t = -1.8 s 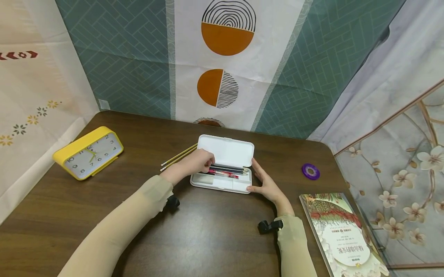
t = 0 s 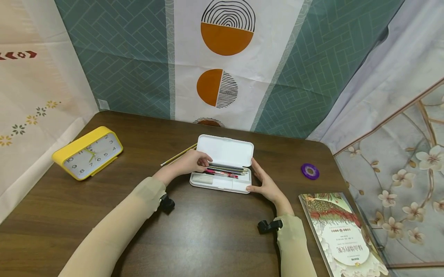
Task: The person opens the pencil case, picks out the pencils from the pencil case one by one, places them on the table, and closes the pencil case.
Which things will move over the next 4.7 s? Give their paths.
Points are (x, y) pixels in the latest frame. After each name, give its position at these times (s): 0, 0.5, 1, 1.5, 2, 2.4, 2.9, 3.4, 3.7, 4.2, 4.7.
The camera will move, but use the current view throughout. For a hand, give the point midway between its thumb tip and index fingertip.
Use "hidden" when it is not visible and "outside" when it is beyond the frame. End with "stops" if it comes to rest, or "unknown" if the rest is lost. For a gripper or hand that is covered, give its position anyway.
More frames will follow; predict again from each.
dark pencil with white eraser: (221, 169) (219, 166) (204, 149) (187, 138) (179, 141) (176, 144) (176, 148) stops
left hand: (207, 165) (202, 162) (186, 147) (171, 139) (164, 142) (163, 145) (165, 149) (165, 151) (166, 152) (167, 152) (175, 145)

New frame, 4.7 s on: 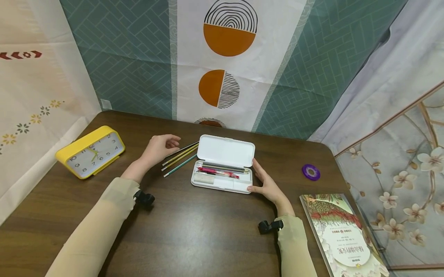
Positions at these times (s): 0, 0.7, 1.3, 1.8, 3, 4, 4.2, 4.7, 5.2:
left hand: (177, 145) (212, 149) (225, 161) (230, 169) (234, 170) stops

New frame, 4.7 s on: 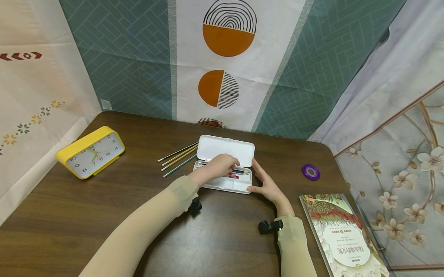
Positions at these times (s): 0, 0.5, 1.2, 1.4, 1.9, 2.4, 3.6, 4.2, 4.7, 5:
black pencil with white eraser: (223, 168) (223, 168) (223, 168) (223, 168) (225, 164) (219, 150) (166, 143) (166, 149) (169, 151) (170, 151)
left hand: (233, 167) (234, 169) (233, 169) (234, 168) (238, 163) (228, 147) (172, 136) (173, 142) (176, 143) (177, 143)

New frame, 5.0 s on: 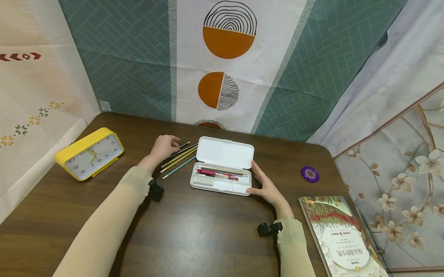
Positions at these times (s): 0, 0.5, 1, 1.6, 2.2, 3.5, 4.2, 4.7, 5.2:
left hand: (177, 144) (177, 145) (177, 143) (195, 134) (226, 146) (241, 173) stops

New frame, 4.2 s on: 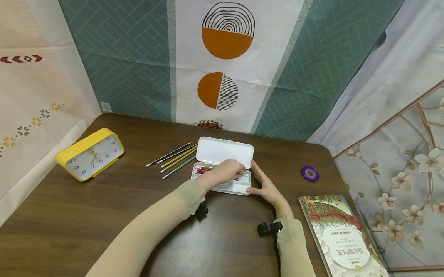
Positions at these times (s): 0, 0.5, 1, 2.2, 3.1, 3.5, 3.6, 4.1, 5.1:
gray pencil: (223, 171) (223, 171) (222, 171) (225, 167) (209, 152) (180, 143) (174, 142) (162, 145) (162, 153)
left hand: (240, 174) (240, 173) (240, 174) (246, 166) (226, 145) (195, 131) (189, 130) (174, 133) (174, 141)

